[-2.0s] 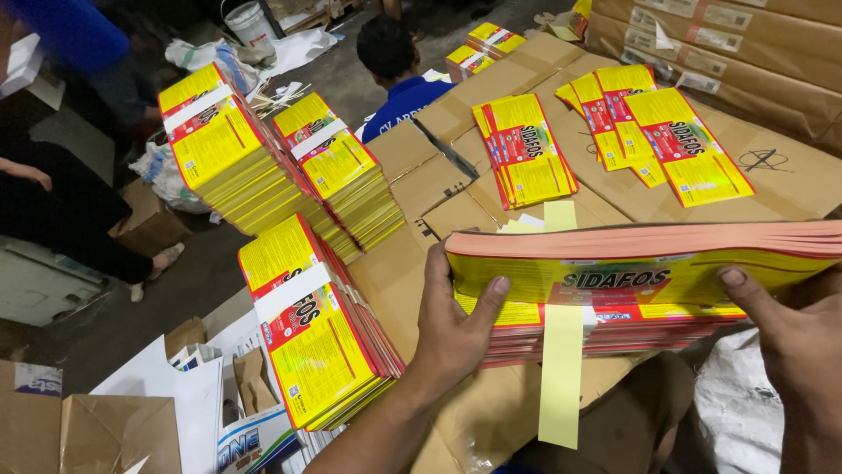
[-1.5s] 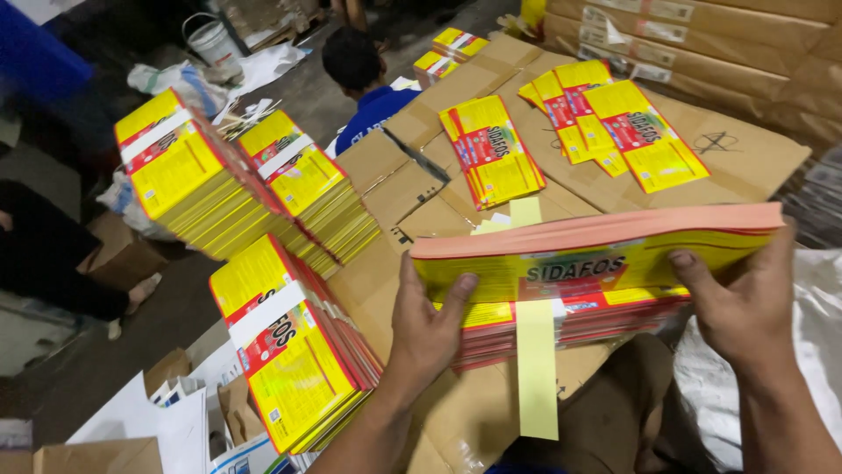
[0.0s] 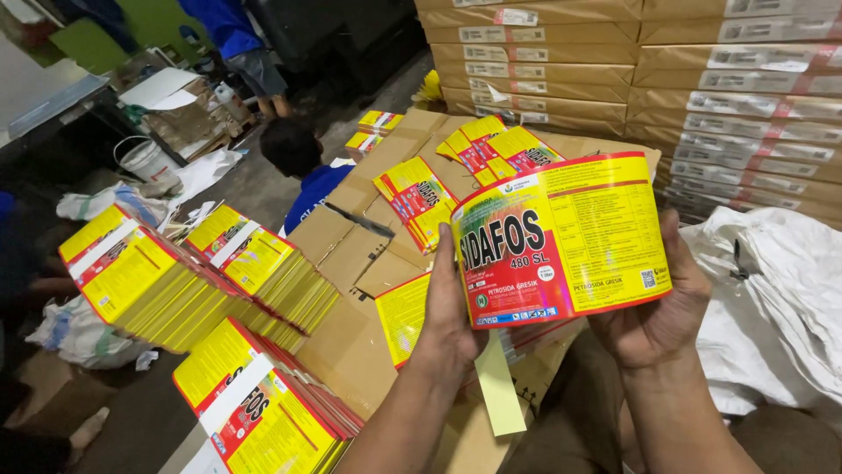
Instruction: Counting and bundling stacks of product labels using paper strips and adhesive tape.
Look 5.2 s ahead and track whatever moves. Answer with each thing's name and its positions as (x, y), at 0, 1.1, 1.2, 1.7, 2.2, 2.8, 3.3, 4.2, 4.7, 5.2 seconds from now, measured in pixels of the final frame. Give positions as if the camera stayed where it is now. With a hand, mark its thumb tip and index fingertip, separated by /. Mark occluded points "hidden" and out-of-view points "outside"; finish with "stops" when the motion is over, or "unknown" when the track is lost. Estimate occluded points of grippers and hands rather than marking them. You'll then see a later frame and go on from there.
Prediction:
stack of yellow and red SIDAFOS labels: (559, 244) (561, 244) (549, 246) (513, 261) (524, 242) (523, 245) (519, 254) (516, 248) (516, 248) (511, 253)
left hand: (441, 227)/(491, 220) (463, 259)/(511, 249) (460, 257)/(506, 247) (456, 255)/(512, 253) (476, 264)/(514, 253) (455, 279)/(489, 265) (475, 263)/(510, 254) (472, 254)/(512, 248) (465, 259)/(512, 252) (469, 248)/(512, 236)
right hand: (680, 220)/(630, 206) (677, 251)/(627, 222) (672, 249)/(622, 217) (666, 246)/(615, 216) (677, 253)/(617, 226) (675, 243)/(611, 213) (666, 238)/(614, 217) (653, 246)/(603, 219) (657, 250)/(610, 228) (665, 261)/(623, 242)

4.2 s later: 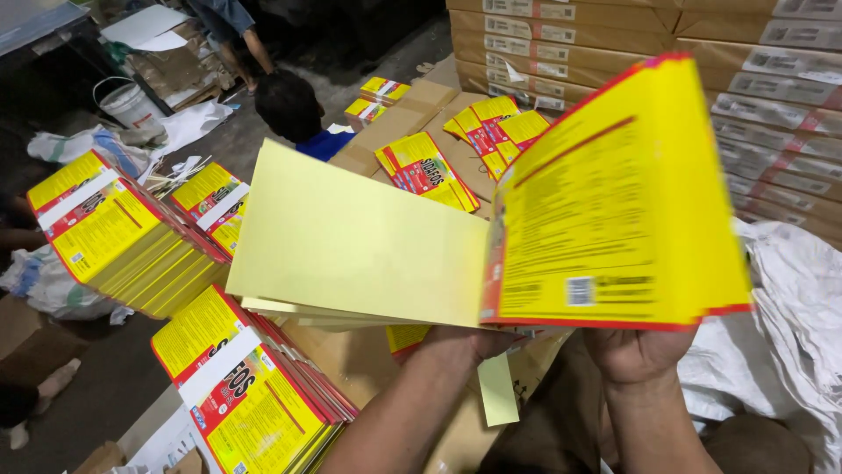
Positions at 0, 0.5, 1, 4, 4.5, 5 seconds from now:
stack of yellow and red SIDAFOS labels: (539, 244) (536, 243) (531, 247) hidden (554, 248) (486, 256)
pale yellow adhesive paper strip: (497, 388) (497, 388) (497, 388) (480, 320) (490, 352) (490, 352)
left hand: (487, 244)/(529, 242) (479, 248)/(528, 246) (486, 237)/(534, 230) (502, 341)/(478, 292) (346, 301)/(395, 264) (365, 303)/(337, 269)
right hand: (691, 257)/(648, 224) (689, 261)/(643, 233) (693, 273)/(653, 249) unknown

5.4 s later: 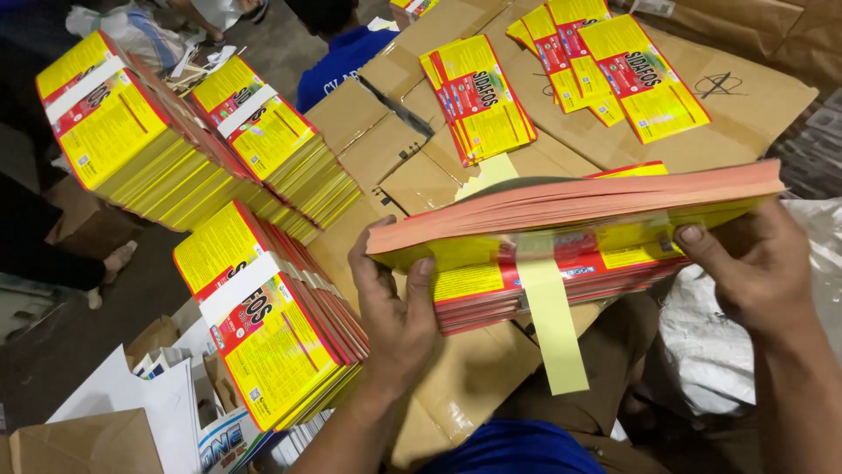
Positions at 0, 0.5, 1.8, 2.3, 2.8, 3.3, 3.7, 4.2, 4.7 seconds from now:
stack of yellow and red SIDAFOS labels: (572, 221) (571, 219) (544, 229) (489, 222) (567, 207) (559, 219) stops
left hand: (426, 262)/(377, 221) (425, 257)/(376, 207) (421, 260)/(390, 223) (421, 248)/(400, 210) (423, 242)/(416, 224) (429, 254)/(422, 238) (422, 258)/(412, 240) (454, 297)/(414, 246) (449, 295)/(421, 254)
right hand: (692, 230)/(711, 184) (681, 222)/(705, 159) unknown

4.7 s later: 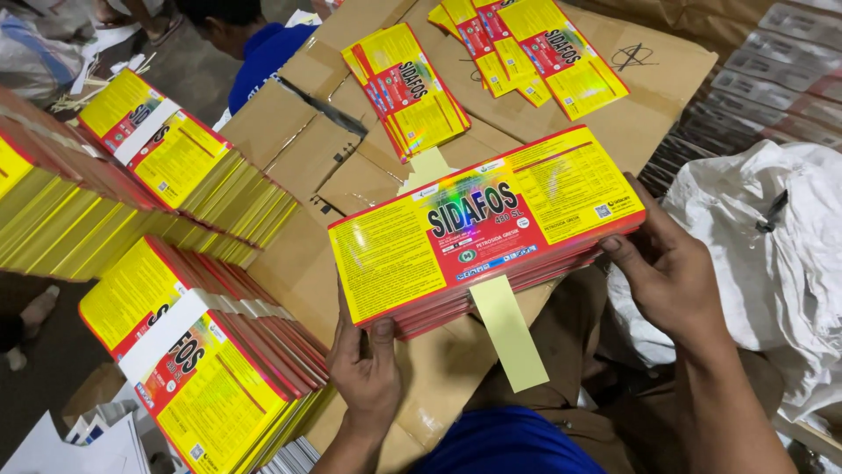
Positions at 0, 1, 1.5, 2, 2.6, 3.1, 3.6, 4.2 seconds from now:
stack of yellow and red SIDAFOS labels: (484, 226) (543, 227) (502, 226) (507, 224) (493, 218) stops
pale yellow adhesive paper strip: (507, 325) (507, 325) (507, 325) (507, 325) (507, 325) (501, 305) (501, 312) (513, 304)
left hand: (385, 316)/(349, 276) (622, 91)/(564, 94) (604, 85)/(554, 141) (607, 74)/(571, 127) (447, 126)/(428, 149) (454, 124)/(442, 124) (441, 113)/(428, 104) outside/(530, 406)
right hand: (606, 239)/(615, 189) (621, 261)/(700, 217) (532, 277)/(592, 240) (541, 271)/(602, 239) (577, 307)/(577, 305) (507, 297)/(498, 308) (512, 304)/(500, 301) (548, 352)/(537, 321)

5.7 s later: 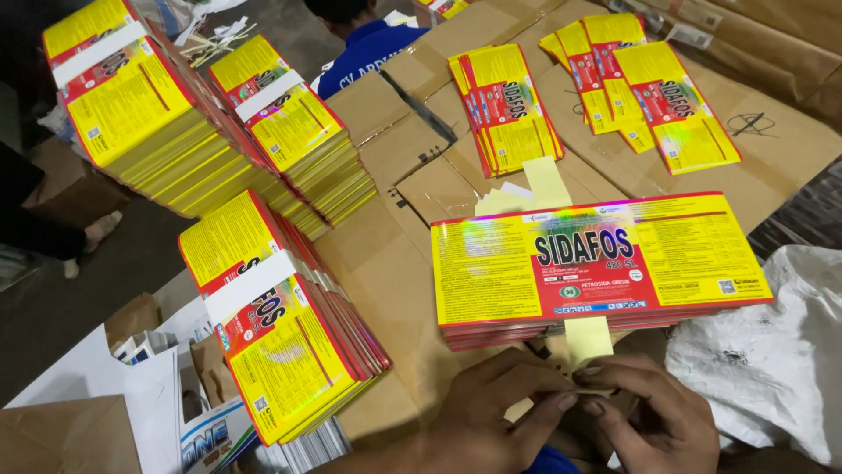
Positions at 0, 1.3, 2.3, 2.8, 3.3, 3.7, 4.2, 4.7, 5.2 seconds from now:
left hand: (570, 405)/(567, 389) (556, 407)/(559, 391) (560, 393)/(567, 389) (556, 390)/(561, 389) (551, 386)/(556, 380) (557, 390)/(558, 381) (557, 387)/(561, 380) (566, 397)/(566, 392) (575, 409)/(578, 405)
right hand: (594, 401)/(597, 380) (580, 396)/(591, 379) (575, 396)/(585, 374) (572, 390)/(584, 378) (570, 388)/(586, 379) (572, 388)/(587, 378) (572, 389)/(586, 378) (583, 408)/(593, 380) (606, 461)/(608, 423)

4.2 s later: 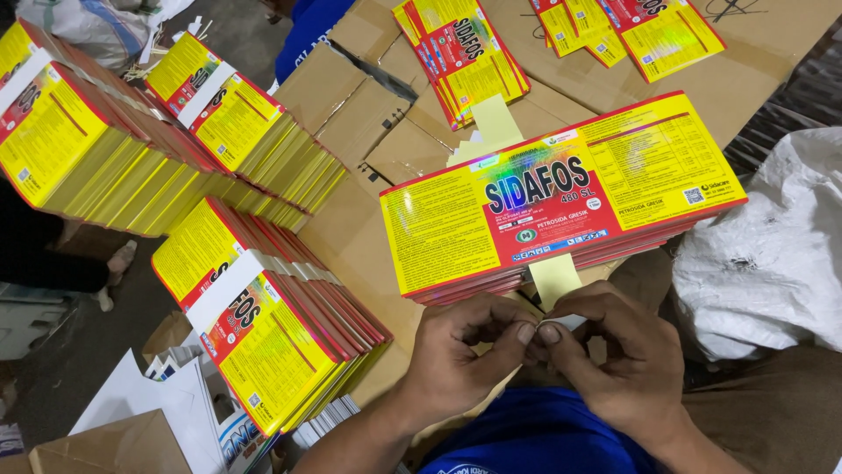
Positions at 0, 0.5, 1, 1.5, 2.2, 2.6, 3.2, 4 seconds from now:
pale yellow adhesive paper strip: (554, 278) (558, 279) (564, 293) (568, 298) (558, 297) (561, 296) (564, 294) (573, 285)
left hand: (528, 331)/(532, 324) (536, 339)/(538, 335) (545, 350)/(550, 345) (542, 307)/(535, 286) (529, 332)/(528, 306) (538, 345)/(550, 323) (546, 344)/(560, 322) (554, 338)/(555, 325)
right hand: (547, 330)/(559, 316) (562, 347)/(566, 317) (590, 394)/(580, 357) (609, 383)/(634, 367) (597, 324)/(578, 312) (608, 328)/(583, 309) (608, 364)/(593, 310) (633, 343)/(615, 293)

